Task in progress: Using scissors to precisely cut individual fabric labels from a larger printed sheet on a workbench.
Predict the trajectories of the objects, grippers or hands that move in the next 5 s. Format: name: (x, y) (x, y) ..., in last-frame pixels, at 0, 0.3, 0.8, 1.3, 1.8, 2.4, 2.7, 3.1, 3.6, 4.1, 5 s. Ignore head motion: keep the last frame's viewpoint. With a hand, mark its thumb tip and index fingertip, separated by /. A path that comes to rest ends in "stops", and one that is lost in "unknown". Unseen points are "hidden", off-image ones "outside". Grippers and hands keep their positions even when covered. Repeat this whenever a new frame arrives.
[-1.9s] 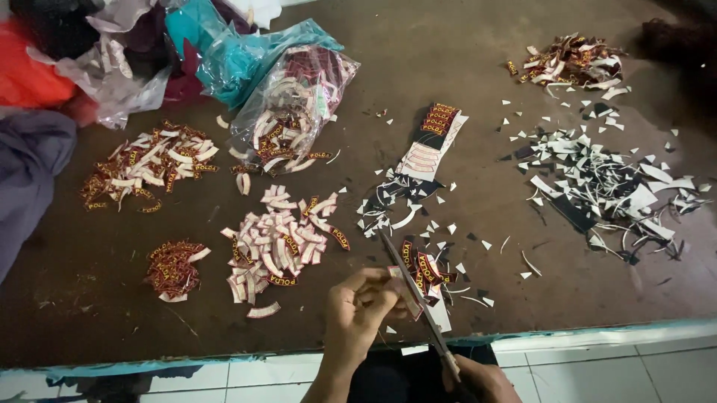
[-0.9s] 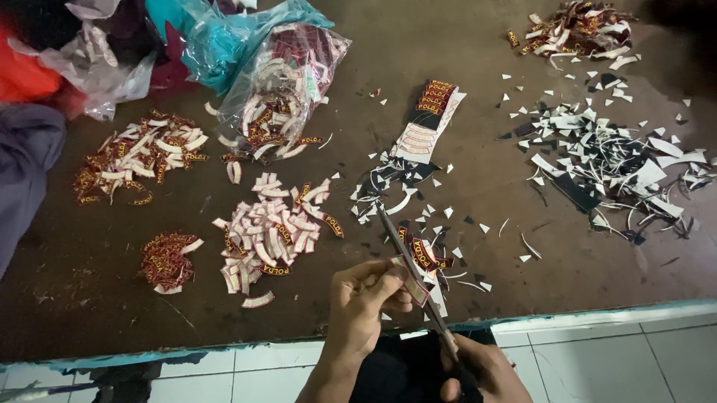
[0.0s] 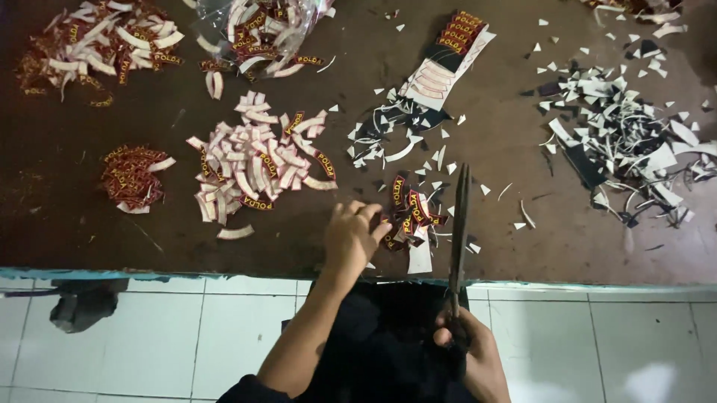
large metal scissors with black handles: (456, 280) (434, 288) (426, 285) (417, 294) (417, 301) (417, 301) (418, 301) (426, 289) (409, 300) (406, 297) (407, 294)
curved fabric label with white backing: (388, 232) (379, 227) (392, 208) (384, 247) (381, 258) (380, 260) (376, 263) (382, 224) (360, 221) stops
left hand: (388, 223)/(375, 206) (377, 208)/(376, 207) (378, 212)/(391, 210) (388, 245)/(395, 248) (395, 247)/(393, 248) (395, 245)/(395, 250) (392, 245)/(395, 247) (376, 233)/(373, 220) (368, 230)/(359, 221) (374, 235)/(363, 225) (373, 234)/(362, 224)
right hand: (434, 323)/(435, 328) (417, 327)/(422, 333) (413, 332)/(418, 335) (428, 356)/(412, 353) (431, 362)/(417, 357) (429, 356)/(420, 355) (422, 352)/(425, 355) (418, 341)/(428, 352) (417, 358)/(411, 355) (407, 350)/(412, 351) (395, 337)/(414, 350)

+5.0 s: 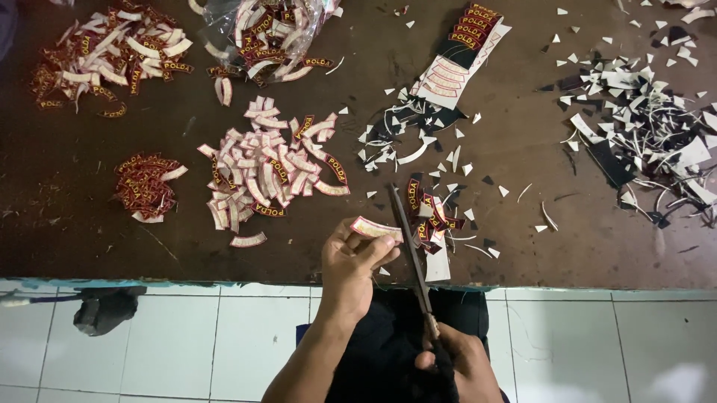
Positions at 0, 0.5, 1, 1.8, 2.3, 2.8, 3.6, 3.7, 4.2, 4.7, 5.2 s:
curved fabric label with white backing: (375, 229) (394, 225) (391, 224) (391, 222) (394, 225) (400, 234) (405, 248) stops
left hand: (388, 239)/(376, 229) (389, 242)/(384, 215) (383, 240)/(378, 217) (384, 239)/(378, 216) (390, 244)/(386, 223) (396, 249)/(392, 232) (401, 249)/(407, 245) (399, 250)/(406, 244) (399, 245)/(409, 247) (401, 245)/(408, 247) (401, 247)/(402, 252)
right hand: (412, 345)/(432, 358) (437, 366)/(429, 365) (432, 366)/(430, 365) (427, 364)/(436, 363) (422, 354)/(429, 356) (420, 352)/(429, 352) (430, 358)/(435, 356) (429, 355)/(434, 354) (423, 352)/(437, 353) (420, 347)/(437, 354) (425, 352)/(435, 350)

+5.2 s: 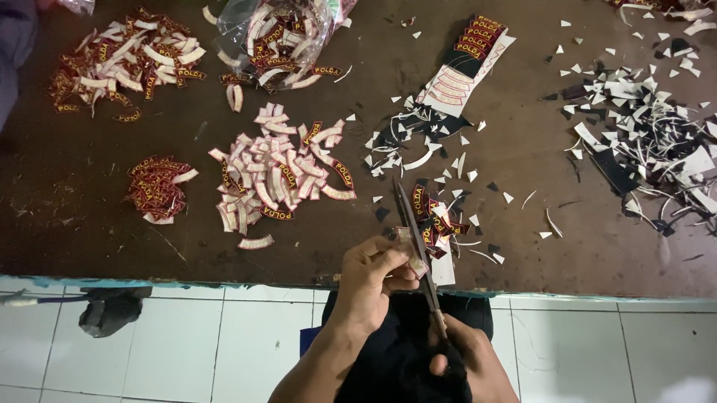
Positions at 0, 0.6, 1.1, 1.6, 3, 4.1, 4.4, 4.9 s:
large metal scissors with black handles: (432, 297) (430, 292) (431, 288) (434, 288) (476, 290) (457, 297) (444, 302) (440, 302)
curved fabric label with white backing: (411, 253) (407, 251) (395, 253) (397, 258) (342, 146) stops
curved fabric label with white backing: (420, 201) (420, 201) (420, 201) (420, 201) (420, 196) (404, 218) (405, 243) (405, 247)
left hand: (407, 250)/(408, 255) (400, 248)/(403, 254) (392, 243)/(394, 256) (392, 244)/(398, 253) (429, 203)/(411, 210) (406, 216)/(412, 208) (410, 239)/(417, 232) (411, 240)/(415, 249)
right hand: (430, 353)/(439, 353) (418, 343)/(439, 349) (406, 337)/(428, 328) (411, 336)/(432, 313) (456, 328)/(462, 342) (465, 357)/(450, 353) (451, 361)/(447, 362) (448, 363)/(450, 363)

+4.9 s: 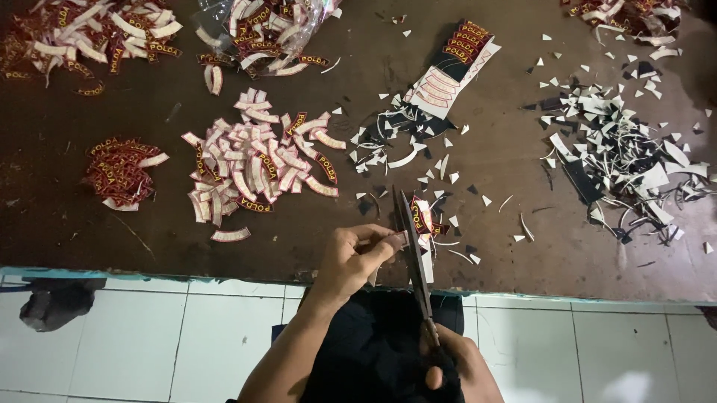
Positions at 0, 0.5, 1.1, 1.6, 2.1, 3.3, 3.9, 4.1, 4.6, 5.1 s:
large metal scissors with black handles: (423, 302) (422, 301) (425, 297) (436, 293) (418, 304) (409, 299) (412, 297) (418, 294) (412, 310) (414, 306)
curved fabric label with white backing: (392, 246) (391, 247) (391, 247) (373, 219) (364, 220) (364, 226) (362, 227) (360, 229) (368, 219) (368, 224)
left hand: (399, 239)/(402, 249) (396, 243)/(402, 247) (396, 240)/(404, 240) (375, 229)/(375, 218) (373, 231)/(367, 222) (379, 241)/(371, 228) (383, 236)/(376, 228) (374, 233)/(372, 227) (370, 234)/(371, 220) (362, 239)/(361, 226)
right hand: (431, 363)/(429, 361) (427, 360)/(428, 359) (414, 349)/(429, 358) (428, 344)/(435, 354) (427, 367)/(421, 365) (406, 354)/(420, 356) (400, 345)/(423, 358) (405, 342)/(419, 355) (430, 373)/(422, 371) (430, 372)/(430, 371)

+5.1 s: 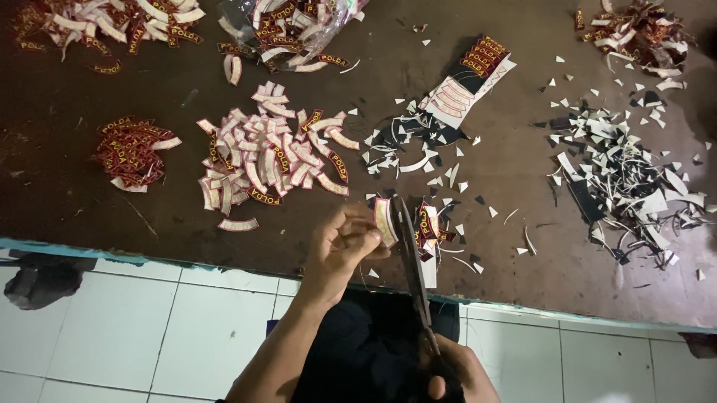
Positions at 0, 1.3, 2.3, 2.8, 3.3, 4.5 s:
curved fabric label with white backing: (385, 222) (393, 221) (396, 223) (397, 226) (398, 230) (402, 236)
left hand: (379, 237)/(379, 224) (387, 243)/(362, 217) (390, 247)/(366, 224) (390, 247)/(367, 226) (390, 249)/(365, 229) (396, 250)/(372, 230)
right hand: (437, 373)/(431, 373) (422, 367)/(427, 369) (418, 356)/(414, 354) (411, 351)/(421, 355) (426, 361)/(422, 358) (406, 348)/(420, 355)

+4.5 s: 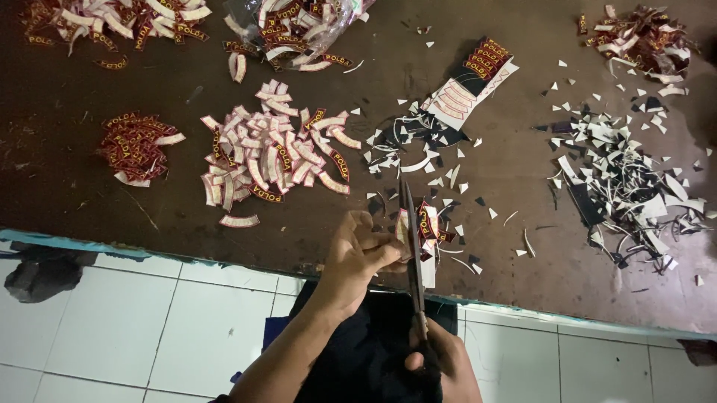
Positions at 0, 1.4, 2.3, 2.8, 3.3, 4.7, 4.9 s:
large metal scissors with black handles: (418, 297) (419, 297) (420, 297) (419, 298) (432, 288) (444, 294) (442, 293)
curved fabric label with white backing: (403, 235) (406, 249) (406, 255) (408, 261) (363, 215) (336, 184) (336, 184)
small maroon fabric label piece: hidden hidden hidden hidden hidden (423, 198) (409, 203)
left hand: (397, 249)/(373, 229) (402, 244)/(407, 245) (396, 238)/(402, 236) (397, 244)/(402, 244) (352, 205)/(357, 206) (415, 209)/(417, 200) (401, 206)/(409, 204)
right hand: (406, 346)/(419, 355) (411, 353)/(422, 354) (410, 353)/(421, 357) (413, 353)/(422, 355) (413, 337)/(430, 352) (428, 336)/(431, 350) (423, 334)/(430, 351)

